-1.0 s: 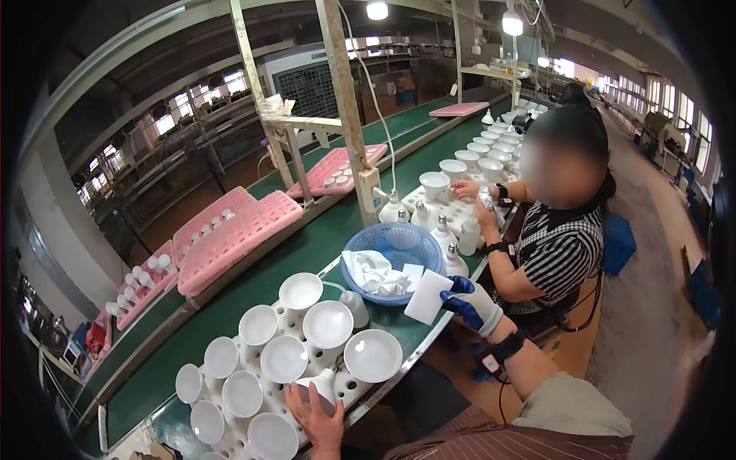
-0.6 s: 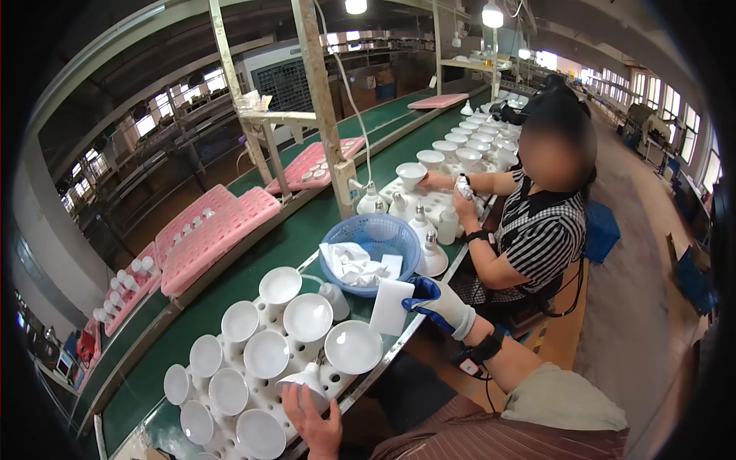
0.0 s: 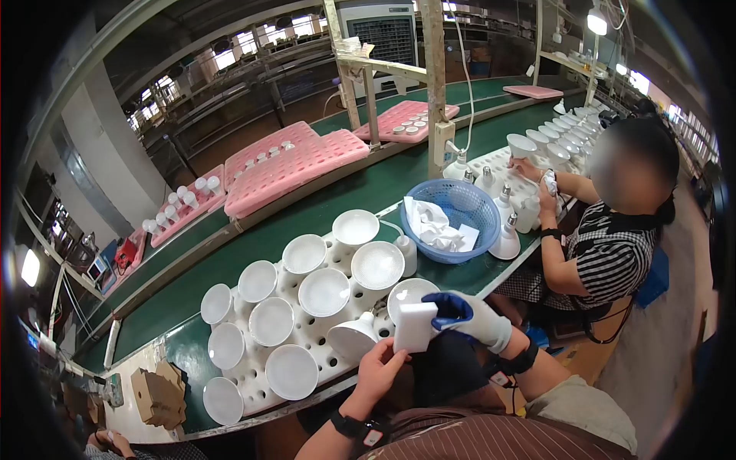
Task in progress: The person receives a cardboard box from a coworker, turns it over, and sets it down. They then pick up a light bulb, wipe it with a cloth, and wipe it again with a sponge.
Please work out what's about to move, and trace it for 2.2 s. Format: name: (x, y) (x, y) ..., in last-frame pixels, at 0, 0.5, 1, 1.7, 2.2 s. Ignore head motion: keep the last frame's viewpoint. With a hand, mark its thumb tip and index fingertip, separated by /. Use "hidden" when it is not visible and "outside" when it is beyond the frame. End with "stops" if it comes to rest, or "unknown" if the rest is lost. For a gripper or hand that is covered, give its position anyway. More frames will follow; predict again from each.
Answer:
white rectangular sponge: (415, 327) (383, 334) (385, 329) (374, 340) (380, 347)
white rectangular sponge: (467, 237) hidden hidden (475, 209) (469, 221)
left hand: (404, 352)/(404, 341) (379, 359)/(380, 354) (379, 358)/(376, 350) (370, 361)/(368, 354) (372, 366)/(365, 358)
right hand: (437, 323)/(429, 299) (477, 238)/(479, 215) (470, 235)/(468, 217) (486, 217)/(487, 206) (488, 218)/(481, 204)

